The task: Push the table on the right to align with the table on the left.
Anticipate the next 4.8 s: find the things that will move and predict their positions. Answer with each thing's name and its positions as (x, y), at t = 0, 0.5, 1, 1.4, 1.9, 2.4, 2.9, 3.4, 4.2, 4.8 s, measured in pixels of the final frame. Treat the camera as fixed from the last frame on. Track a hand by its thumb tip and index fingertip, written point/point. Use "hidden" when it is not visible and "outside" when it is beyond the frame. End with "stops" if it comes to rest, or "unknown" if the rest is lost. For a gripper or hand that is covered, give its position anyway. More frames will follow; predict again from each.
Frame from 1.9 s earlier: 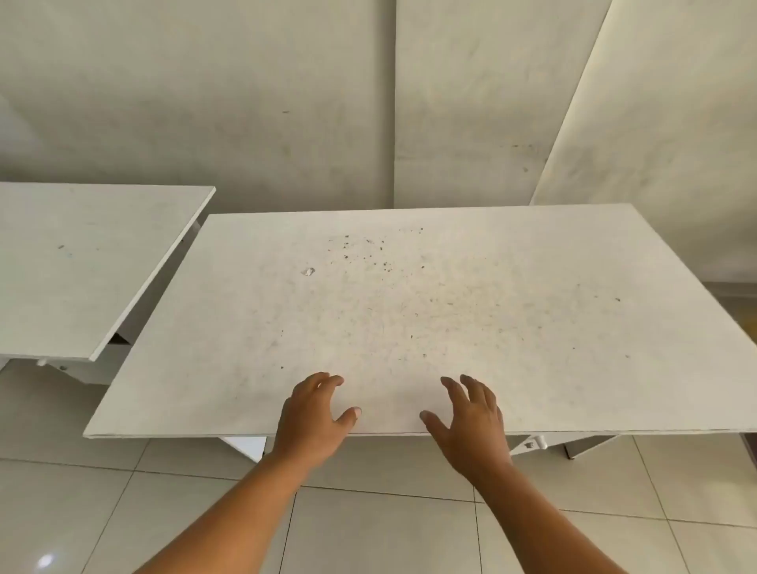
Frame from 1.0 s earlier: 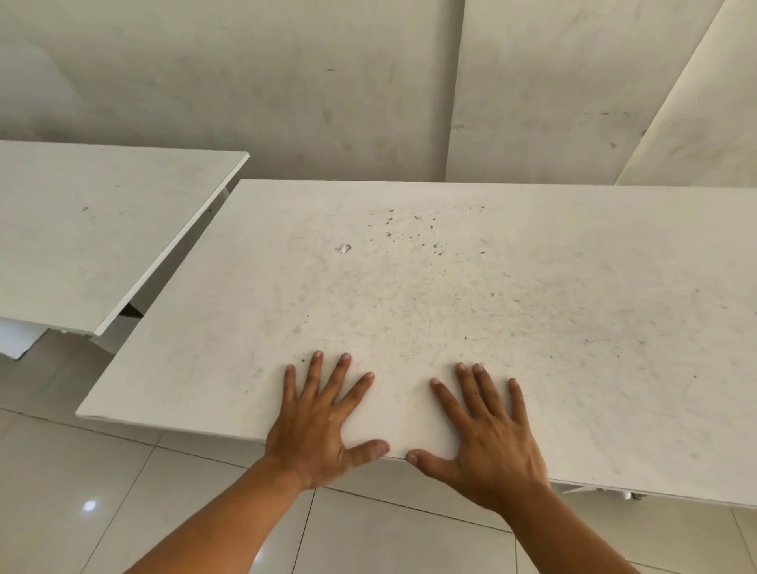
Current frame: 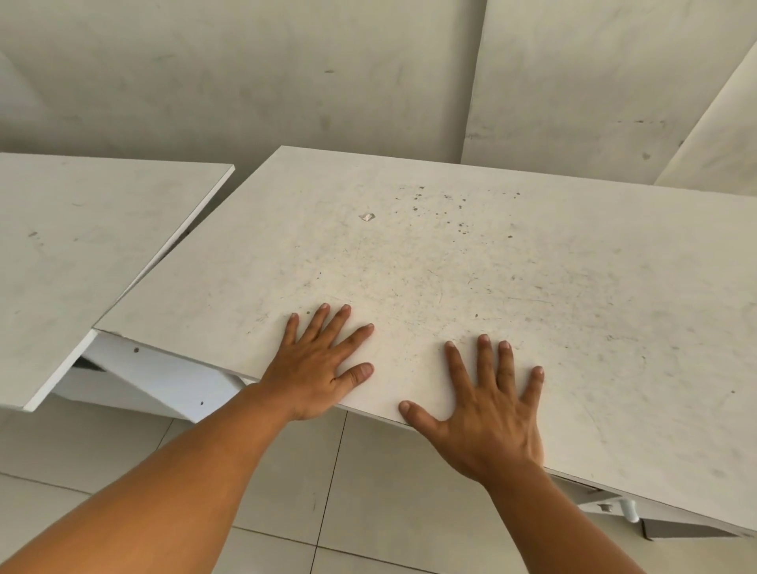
white desk with chipped, speckled top: (507, 271) (509, 248) (508, 231) (511, 232) (512, 238) (512, 238) (512, 238) (517, 234) (531, 221) (528, 213)
left hand: (368, 364)/(369, 319) (375, 325)/(377, 288) (381, 293)/(385, 261) (385, 294)/(387, 264) (462, 340)/(453, 301) outside outside outside outside outside/(744, 298)
right hand: (408, 401)/(457, 336) (411, 356)/(457, 302) (414, 321)/(458, 275) (421, 321)/(460, 277) (605, 430)/(607, 399) outside outside outside outside outside

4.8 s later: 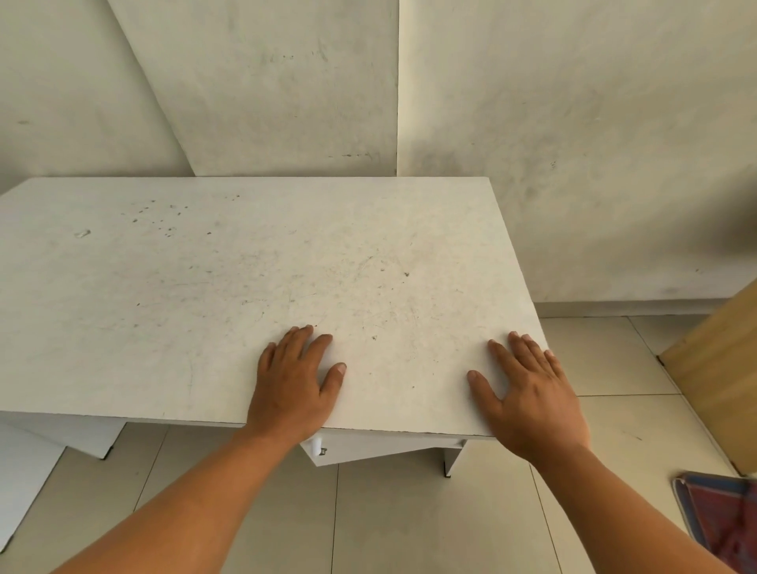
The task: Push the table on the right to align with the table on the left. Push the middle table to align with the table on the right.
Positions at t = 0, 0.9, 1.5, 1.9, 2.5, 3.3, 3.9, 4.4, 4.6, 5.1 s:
white desk with chipped, speckled top: (189, 263) (197, 261) (199, 261) (123, 306) stops
left hand: (337, 365)/(327, 339) (362, 343)/(353, 314) (363, 342)/(356, 312) (308, 388)/(313, 351) outside unknown
right hand: (475, 372)/(496, 339) (496, 342)/(509, 313) (504, 341)/(510, 319) (486, 397)/(498, 369) outside/(245, 511) unknown

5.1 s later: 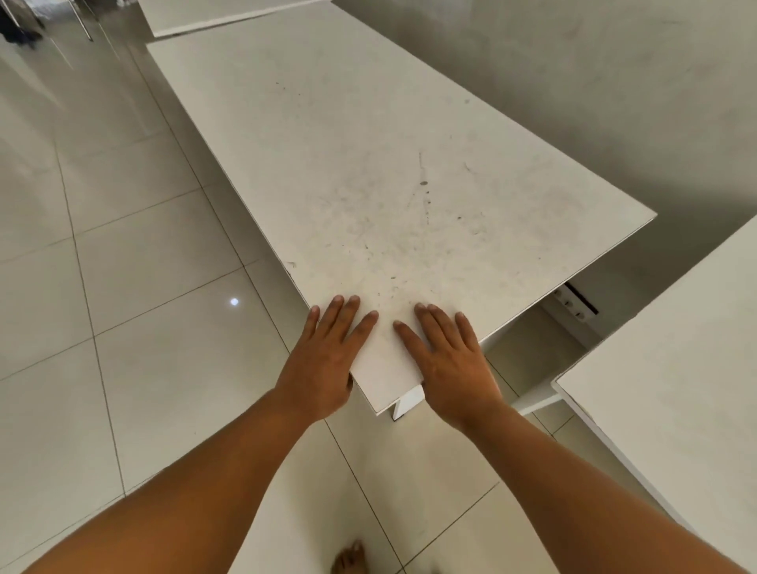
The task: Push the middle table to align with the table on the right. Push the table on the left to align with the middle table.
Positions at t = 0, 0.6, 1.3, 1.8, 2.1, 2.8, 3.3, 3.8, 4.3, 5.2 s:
white desk with scratched top: (352, 142) (359, 147) (368, 165) (370, 172) (371, 175) (369, 168) (369, 168) (369, 168) (369, 168) (366, 161)
left hand: (350, 374)/(370, 312) (341, 366)/(374, 312) (363, 405)/(391, 354) (372, 433)/(393, 371) (372, 442)/(395, 376) (315, 402)/(353, 361) (162, 305)/(193, 273) (127, 165)/(151, 157) (170, 119)/(187, 111) (218, 108)/(240, 97)
right hand: (423, 367)/(404, 320) (437, 354)/(402, 316) (458, 399)/(421, 358) (453, 431)/(426, 374) (455, 444)/(428, 380) (390, 417)/(422, 355) (283, 301)/(314, 278) (236, 186)/(257, 174) (246, 151)/(271, 146) (236, 139)/(282, 152)

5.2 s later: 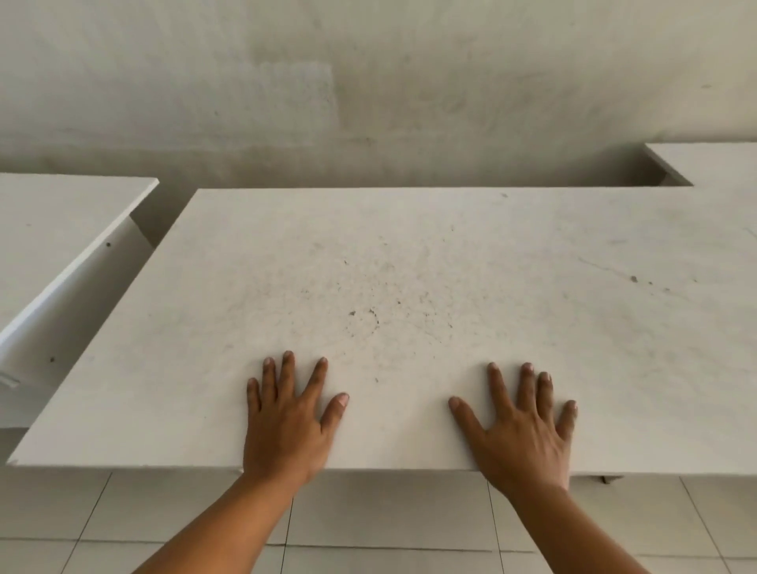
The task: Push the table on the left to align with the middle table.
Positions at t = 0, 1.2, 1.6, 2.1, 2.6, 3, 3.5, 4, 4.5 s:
white desk with scratched top: (479, 296) (474, 265) (470, 247) (465, 230) (462, 216) (461, 213) (460, 215) (451, 214) (451, 214)
left hand: (340, 394)/(319, 356) (360, 344)/(334, 312) (363, 316)/(339, 288) (363, 285)/(341, 262) (365, 264)/(344, 245) (366, 254)/(345, 235) (366, 253)/(347, 238) (522, 246)/(499, 232) (667, 279)/(637, 248)
right hand: (460, 399)/(500, 359) (450, 344)/(482, 311) (445, 315)/(476, 287) (440, 284)/(469, 261) (437, 263)/(464, 244) (436, 251)/(463, 233) (439, 249)/(465, 231) (548, 268)/(550, 246) (692, 276)/(695, 249)

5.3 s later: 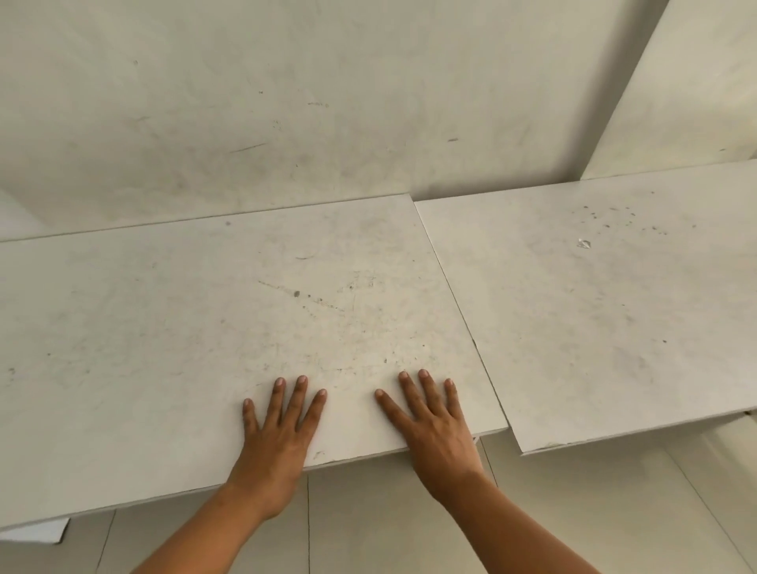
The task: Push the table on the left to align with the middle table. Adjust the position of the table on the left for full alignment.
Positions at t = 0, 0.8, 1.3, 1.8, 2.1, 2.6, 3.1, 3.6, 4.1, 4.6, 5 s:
white desk with scratched top: (166, 331) (157, 344) (155, 344) (153, 346) (153, 346) (151, 352) stops
left hand: (273, 456)/(315, 388) (273, 486)/(315, 414) (275, 493)/(315, 419) (274, 486)/(315, 415) (300, 501)/(317, 415) (249, 505)/(248, 465) outside outside outside outside outside
right hand: (420, 435)/(382, 384) (429, 463)/(386, 406) (432, 471)/(387, 413) (433, 460)/(385, 407) (423, 472)/(390, 409) (348, 449)/(352, 428) (84, 548)/(92, 526) outside outside outside outside

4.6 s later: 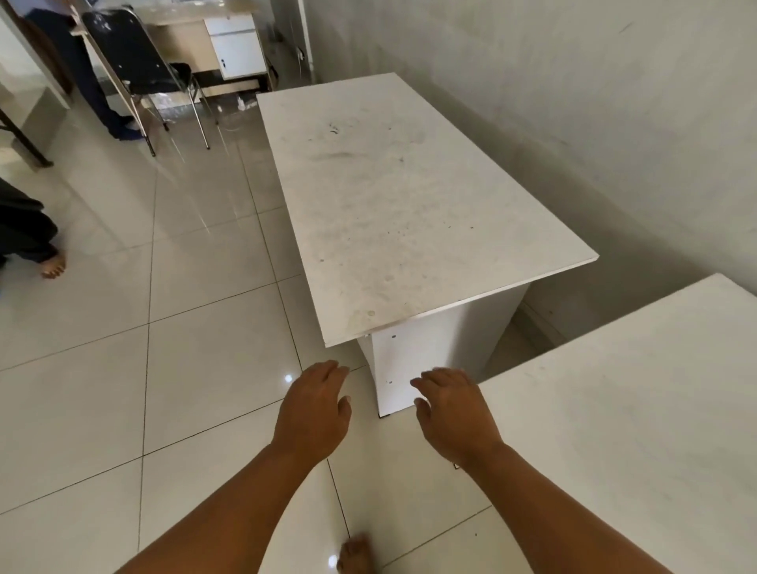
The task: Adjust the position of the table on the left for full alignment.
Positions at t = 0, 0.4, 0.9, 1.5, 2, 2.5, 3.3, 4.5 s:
white desk with black cracks and smudge: (388, 175) (378, 175) (383, 175) (389, 187) (393, 201) (395, 205) stops
left hand: (345, 402)/(346, 371) (352, 347)/(341, 295) (342, 345)/(344, 289) (346, 377)/(351, 316) (349, 408)/(355, 344) (350, 427)/(358, 356) (303, 383)/(318, 332) (235, 189)/(249, 169)
right hand: (422, 403)/(414, 385) (390, 334)/(382, 298) (377, 312)/(368, 281) (381, 349)/(370, 311) (383, 384)/(377, 335) (387, 402)/(380, 346) (347, 348)/(366, 342) (290, 200)/(311, 205)

